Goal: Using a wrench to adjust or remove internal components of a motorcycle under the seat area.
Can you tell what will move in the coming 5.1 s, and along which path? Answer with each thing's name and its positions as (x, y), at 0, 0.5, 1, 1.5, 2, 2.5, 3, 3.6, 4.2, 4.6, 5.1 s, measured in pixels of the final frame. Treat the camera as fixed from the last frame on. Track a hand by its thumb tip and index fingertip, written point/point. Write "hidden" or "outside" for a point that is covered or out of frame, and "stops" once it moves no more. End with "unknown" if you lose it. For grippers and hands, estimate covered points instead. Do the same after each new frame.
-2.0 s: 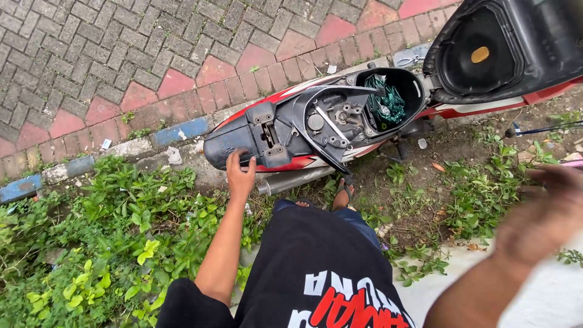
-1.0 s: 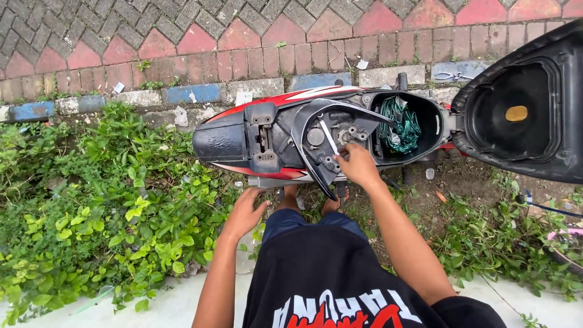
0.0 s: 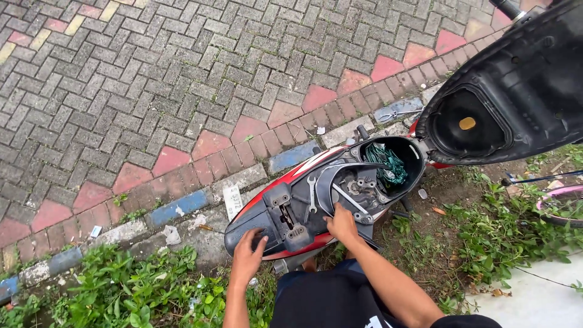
dark gray U-shaped motorcycle grab rail: (323, 189) (319, 194) (243, 238) (222, 251) (238, 229) (242, 226) stops
left hand: (266, 236)/(264, 227) (314, 203)/(302, 198) (237, 235)/(250, 235) (214, 257)/(230, 250) (233, 236)/(245, 227) (239, 231)/(245, 223) (239, 233)/(245, 224) (243, 232)/(249, 225) (239, 234)/(248, 234) stops
right hand: (326, 216)/(335, 207) (327, 232)/(332, 221) (285, 266)/(284, 240) (352, 222)/(358, 217) (354, 226)/(361, 217) (362, 225)/(368, 212) (361, 221)/(367, 208) (361, 221)/(367, 211) (363, 225)/(368, 220) stops

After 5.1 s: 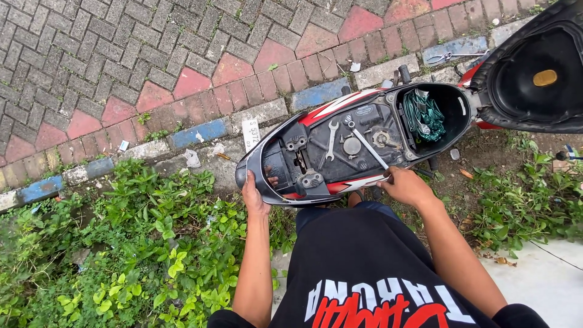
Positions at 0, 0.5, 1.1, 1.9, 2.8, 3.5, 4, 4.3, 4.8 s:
small metal bolt: hidden hidden hidden hidden (327, 162) (304, 138) stops
left hand: (248, 171)/(259, 171) (249, 169)/(260, 168) (251, 172)/(261, 174) (249, 166)/(262, 169) (262, 170)/(262, 170) (261, 174)/(259, 168) (271, 161)/(270, 160) (268, 162)/(267, 158) (251, 169)/(250, 164)
right hand: (380, 185)/(387, 179) (379, 184)/(386, 179) (380, 185)/(386, 180) (381, 186)/(388, 182) (327, 167)/(332, 159) (307, 140)/(304, 137) stops

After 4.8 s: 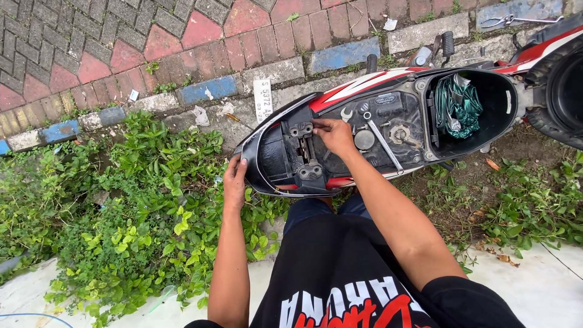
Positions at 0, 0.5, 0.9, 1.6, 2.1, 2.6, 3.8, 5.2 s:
small metal bolt: hidden hidden hidden hidden (336, 174) (308, 171) (307, 167) hidden
right hand: (315, 130)/(312, 121) (322, 135)/(321, 121) (384, 151)/(385, 144) (355, 155)/(365, 156) (337, 176)/(338, 170) (312, 173)/(307, 166) (308, 174)/(309, 171) (389, 128)/(391, 120)

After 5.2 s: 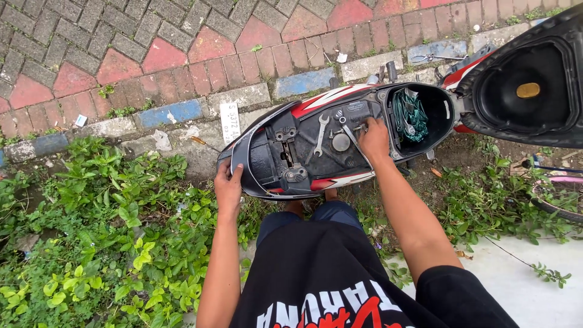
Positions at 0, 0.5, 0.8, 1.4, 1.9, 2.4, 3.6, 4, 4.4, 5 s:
right hand: (363, 131)/(364, 123) (366, 131)/(366, 127) (321, 164)/(318, 160) (306, 171)/(302, 168) (305, 171)/(304, 169) (305, 172)/(301, 164) (305, 170)/(303, 168) stops

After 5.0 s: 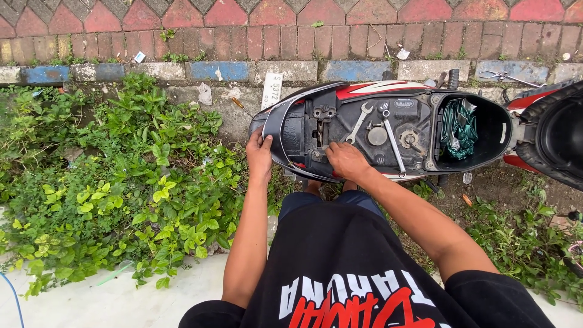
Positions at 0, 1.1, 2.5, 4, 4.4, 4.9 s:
left hand: (270, 137)/(265, 126) (271, 138)/(266, 130) (283, 164)/(274, 129) (282, 155)/(276, 131) (277, 156)/(264, 121) (273, 150)/(254, 129)
right hand: (330, 156)/(331, 153) (333, 157)/(328, 151) (368, 131)/(368, 126) (328, 120)/(328, 113) (328, 120)/(327, 114) (329, 127)/(330, 121)

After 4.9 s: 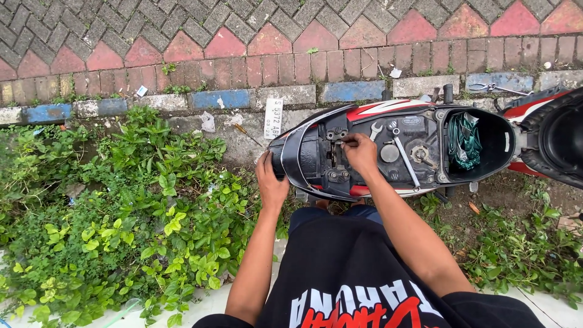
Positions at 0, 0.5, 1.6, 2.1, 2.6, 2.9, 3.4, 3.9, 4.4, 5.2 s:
left hand: (291, 172)/(271, 153) (279, 150)/(273, 139) (288, 154)/(278, 136) stops
right hand: (343, 146)/(343, 140) (351, 144)/(351, 138) (334, 138)/(332, 136) (334, 138)/(334, 140) (335, 138)/(336, 137) (337, 142)/(334, 136) (335, 137)/(333, 138) (335, 142)/(333, 136) (334, 139)/(331, 136) (338, 142)/(331, 134)

